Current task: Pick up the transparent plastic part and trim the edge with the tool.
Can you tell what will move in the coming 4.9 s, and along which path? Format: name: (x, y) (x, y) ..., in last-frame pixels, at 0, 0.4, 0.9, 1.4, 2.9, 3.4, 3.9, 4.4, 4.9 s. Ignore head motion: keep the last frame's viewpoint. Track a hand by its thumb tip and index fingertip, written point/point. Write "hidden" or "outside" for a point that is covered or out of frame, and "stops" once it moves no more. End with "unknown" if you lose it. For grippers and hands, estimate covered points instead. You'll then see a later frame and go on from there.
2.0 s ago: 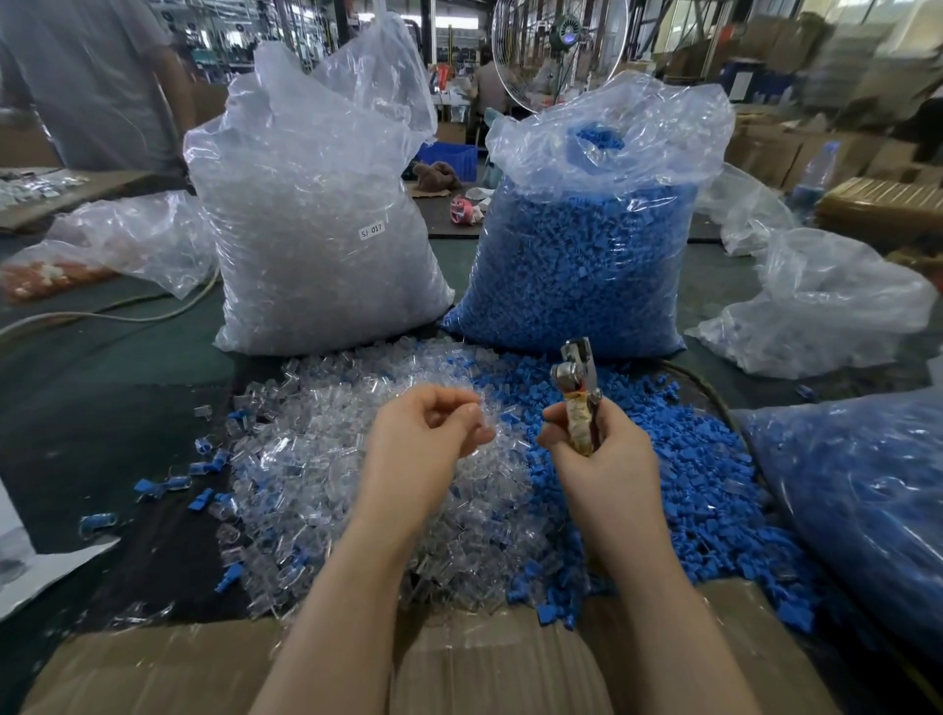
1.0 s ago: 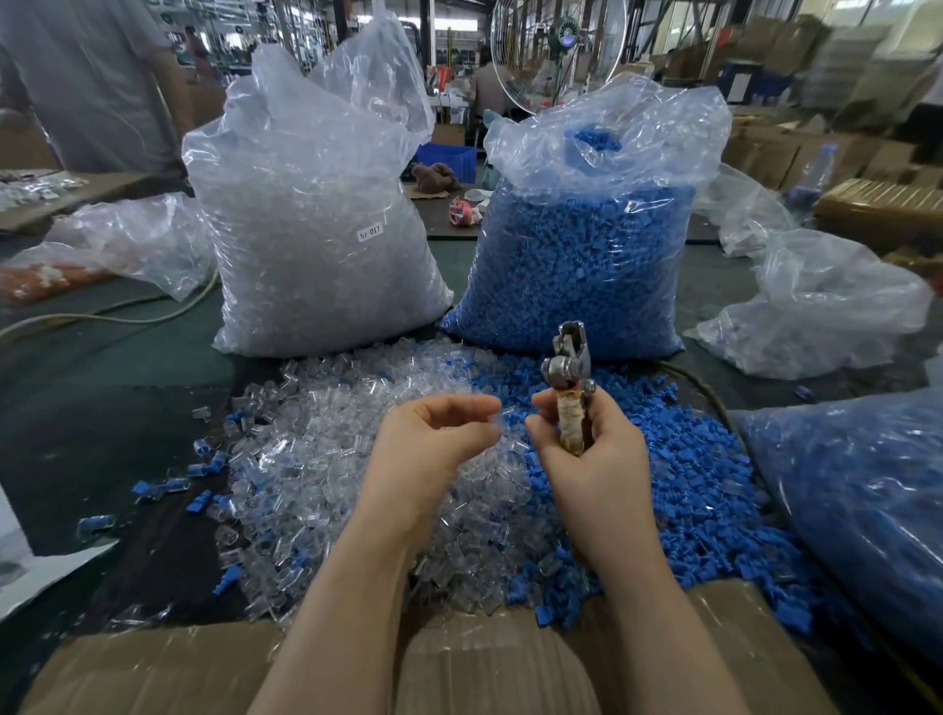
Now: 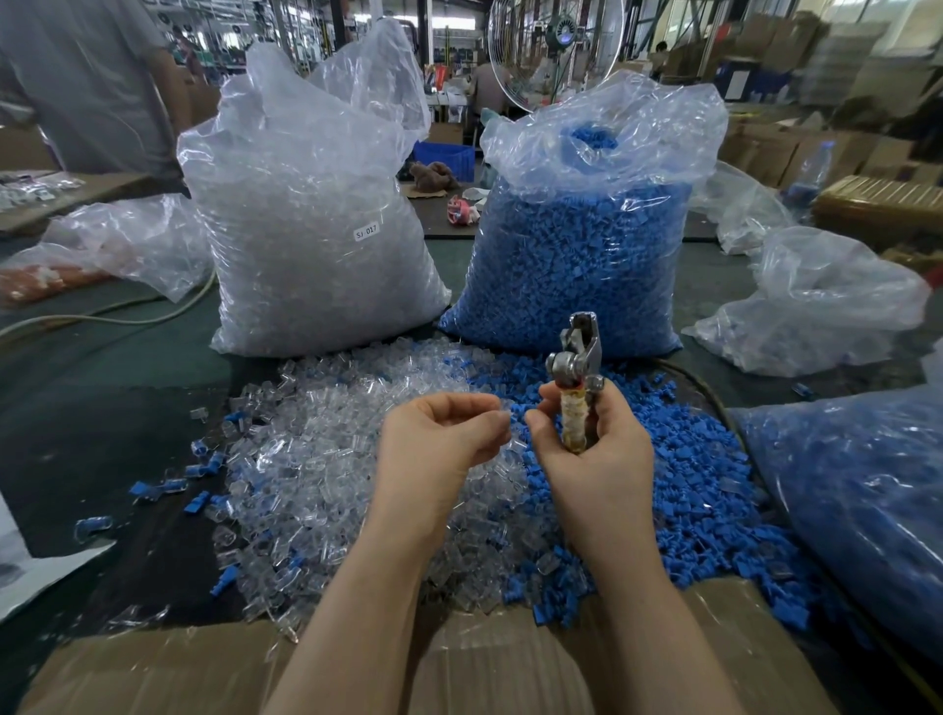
metal cutting pliers: (575, 385) (569, 390) (558, 387) (558, 388) (525, 414) (574, 428) (573, 446) (571, 450) (575, 432)
small blue plastic insert: hidden (526, 413) (520, 405) (504, 393) hidden hidden hidden hidden hidden
left hand: (507, 418)/(499, 409) (513, 420)/(508, 411) (514, 417)/(515, 403) (501, 403)/(497, 395) (401, 372)/(399, 365) unknown
right hand: (526, 412)/(546, 395) (527, 411)/(548, 407) (526, 417)/(538, 401) (520, 426)/(525, 415) (514, 464)/(516, 458) (576, 456)/(589, 462) (578, 468)/(593, 469) (582, 472)/(590, 475) (590, 456)/(599, 467)

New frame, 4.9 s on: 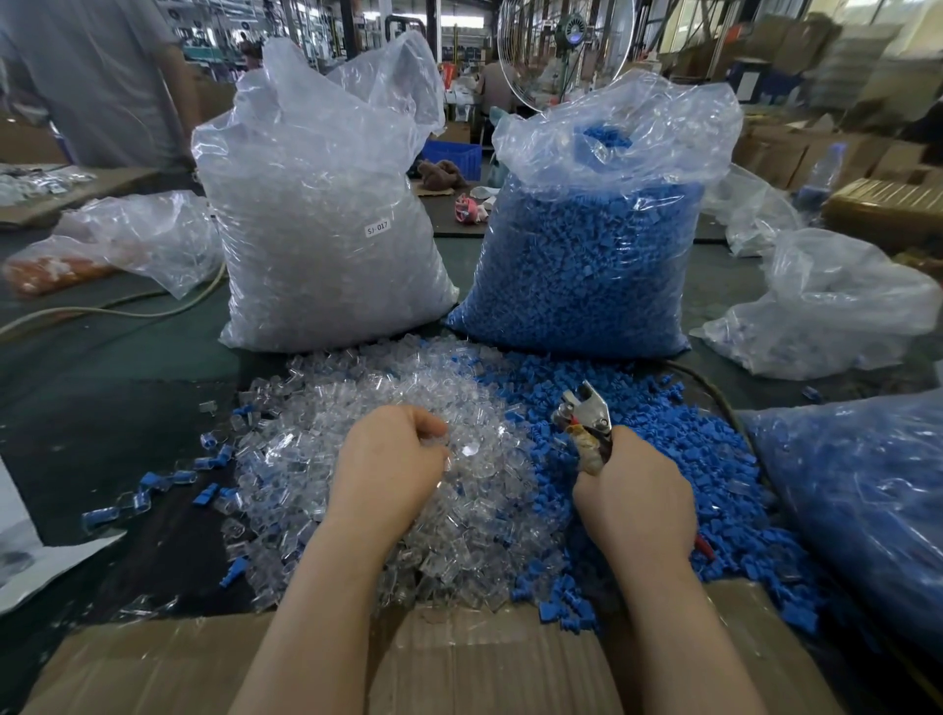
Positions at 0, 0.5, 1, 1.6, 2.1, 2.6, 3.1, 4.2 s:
metal cutting pliers: (584, 431) (580, 415) (588, 395) (586, 389) (602, 387) (600, 388) (600, 388) (590, 387)
small transparent plastic part: hidden hidden (502, 393) (520, 392) (528, 392) (531, 392) (533, 391) (538, 397)
left hand: (434, 443)/(446, 427) (474, 403)/(469, 413) (504, 392)/(496, 401) (521, 396)/(515, 393) (531, 403)/(522, 395) (533, 402)/(526, 396) (537, 404)/(531, 394) (546, 405)/(539, 394)
right hand: (599, 455)/(608, 467) (579, 432)/(594, 453) (553, 414)/(565, 435) (540, 407)/(543, 407) (550, 399)/(556, 405) (549, 400)/(554, 402) (550, 400)/(556, 402) (550, 403)/(554, 410)

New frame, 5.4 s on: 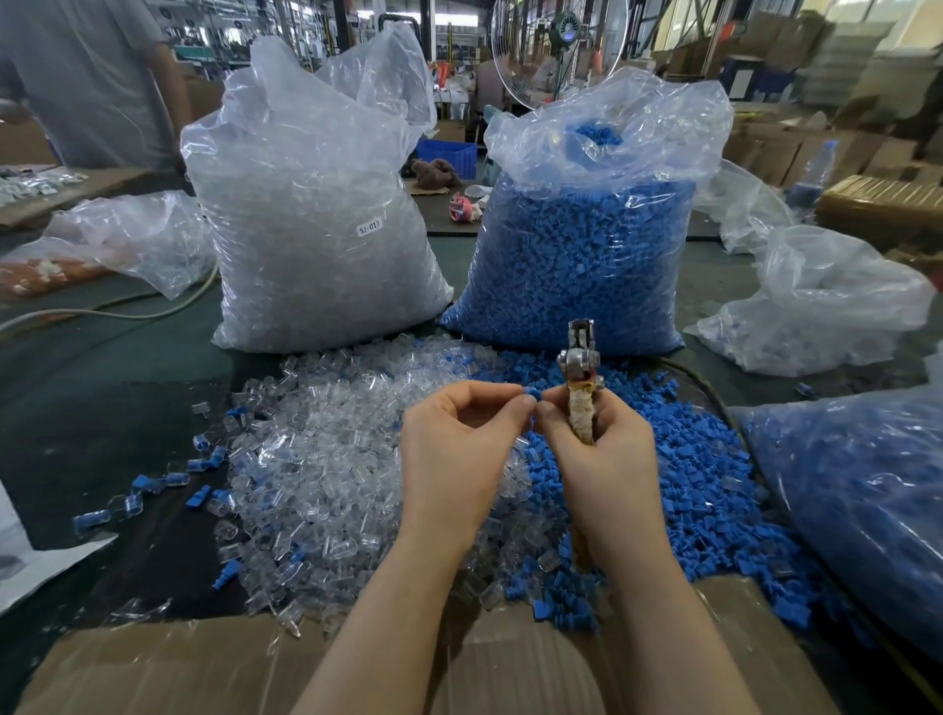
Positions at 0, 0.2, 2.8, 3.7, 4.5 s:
metal cutting pliers: (581, 380) (572, 382) (577, 448) (567, 450) (563, 445)
left hand: (528, 405)/(526, 393) (512, 397)/(514, 389) (225, 403)/(225, 389) (468, 436)/(450, 432) (491, 418)/(496, 406)
right hand: (538, 404)/(538, 402) (533, 411)/(531, 404) (582, 468)/(597, 468) (580, 470)/(590, 484) (576, 469)/(585, 473)

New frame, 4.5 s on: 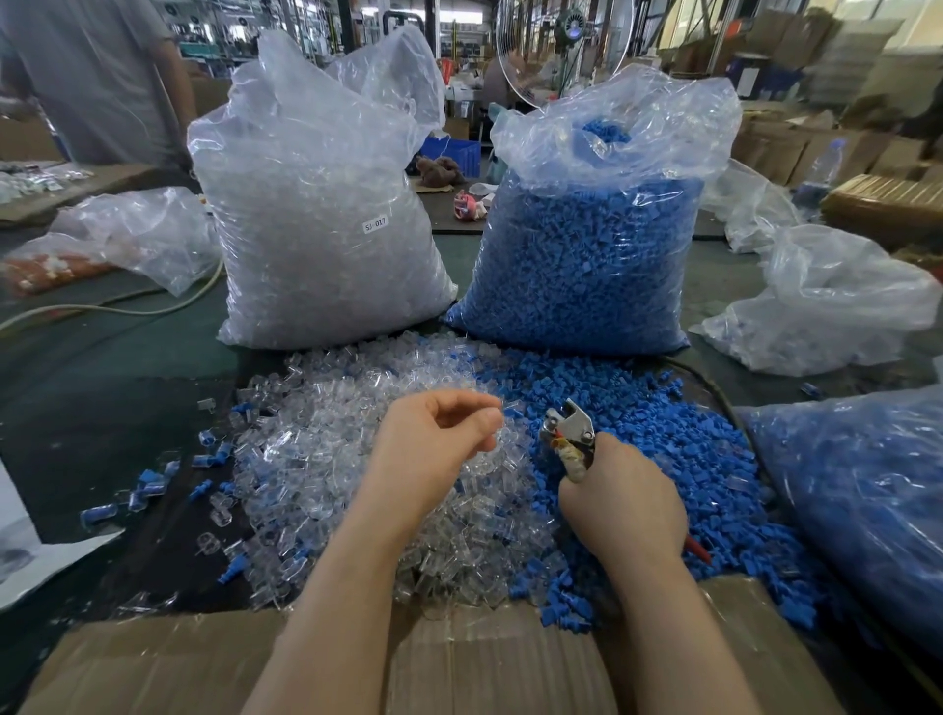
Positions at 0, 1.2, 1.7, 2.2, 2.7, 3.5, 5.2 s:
metal cutting pliers: (569, 444) (579, 393) (576, 393) (575, 386) (553, 410) (535, 426) (574, 445)
small transparent plastic part: (500, 408) (516, 404) (527, 399) (528, 398) (500, 392) (501, 395) hidden
left hand: (497, 416)/(502, 403) (518, 414)/(509, 403) (534, 412)/(526, 400) (534, 406)/(528, 398) (496, 391)/(494, 388) (494, 395)/(495, 391) (247, 402)/(246, 395)
right hand: (581, 467)/(591, 472) (532, 412)/(540, 406) (536, 405)/(544, 410) (539, 405)/(540, 410) (520, 446)/(521, 434) (520, 470)/(511, 461) (579, 469)/(592, 468)

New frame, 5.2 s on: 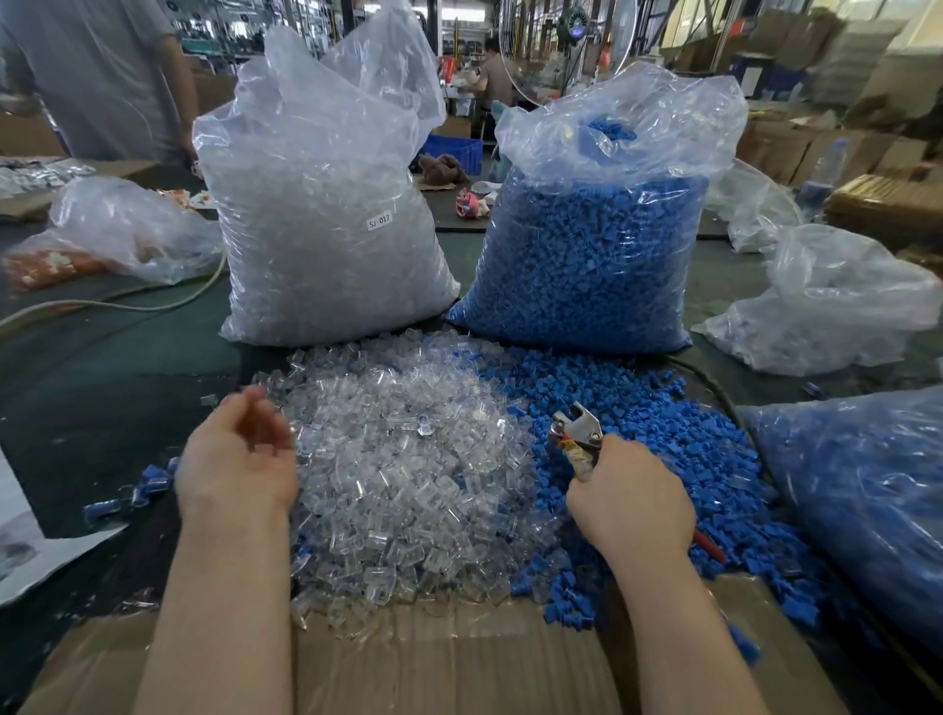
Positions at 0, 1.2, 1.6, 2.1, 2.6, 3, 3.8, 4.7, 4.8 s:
metal cutting pliers: (576, 444) (572, 409) (586, 398) (589, 398) (579, 399) (579, 402) (576, 390) (547, 422) (547, 422)
small transparent plastic part: hidden hidden (495, 410) (512, 414) (515, 404) (524, 398) (528, 394) (512, 389) (512, 389)
small blue plastic insert: hidden hidden hidden (532, 415) (533, 401) (533, 397) (535, 394) hidden hidden
left hand: (251, 399)/(250, 391) (472, 420)/(467, 423) (493, 414)/(506, 386) (518, 431)/(504, 390) (518, 413)/(510, 400) (531, 411)/(524, 399) (529, 399)/(526, 393) (504, 391)/(508, 391) (505, 392)/(510, 392)
right hand: (582, 468)/(595, 467) (559, 436)/(562, 432) (539, 423)/(552, 415) (533, 414)/(542, 414) (532, 403)/(544, 404) (536, 404)/(550, 409) (538, 405)/(543, 417) (525, 461)/(521, 448) (525, 463)/(521, 450)

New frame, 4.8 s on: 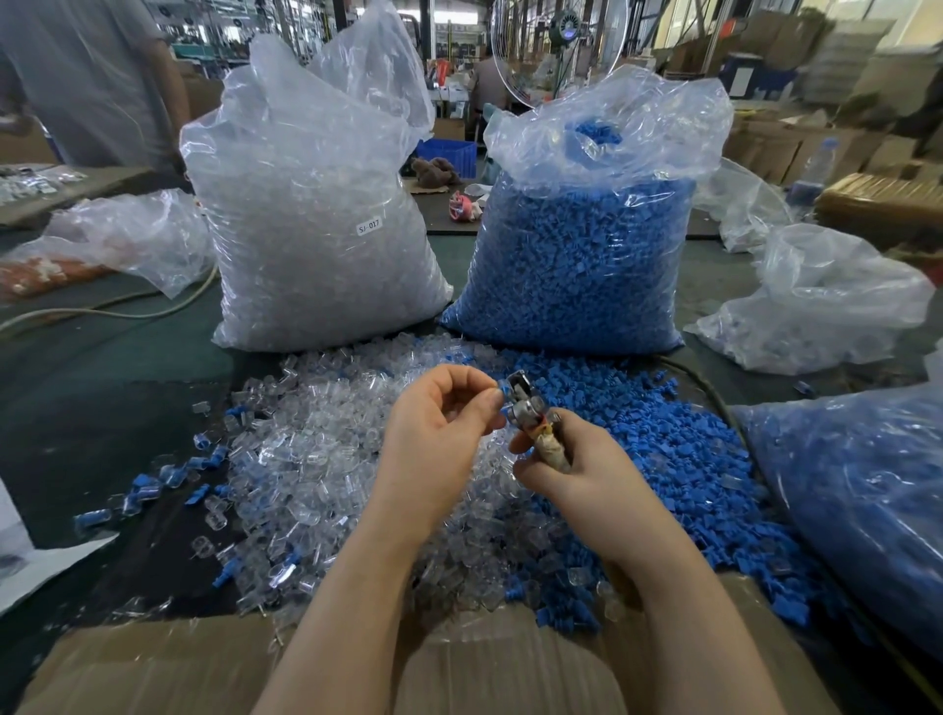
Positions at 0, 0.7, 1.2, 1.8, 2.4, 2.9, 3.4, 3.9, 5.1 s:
metal cutting pliers: (538, 425) (530, 430) (584, 435) (579, 447) (575, 439) (589, 400) (582, 398) (571, 399) (574, 396)
small transparent plastic part: hidden hidden hidden hidden hidden (477, 409) (508, 411) (520, 410) (526, 400)
right hand: (516, 466)/(512, 453) (516, 470)/(514, 462) (589, 456)/(604, 465) (580, 468)/(600, 469) (573, 462)/(599, 469) (556, 421)/(566, 424) (534, 417)/(541, 405) (522, 418)/(528, 404) (536, 406)/(542, 417)

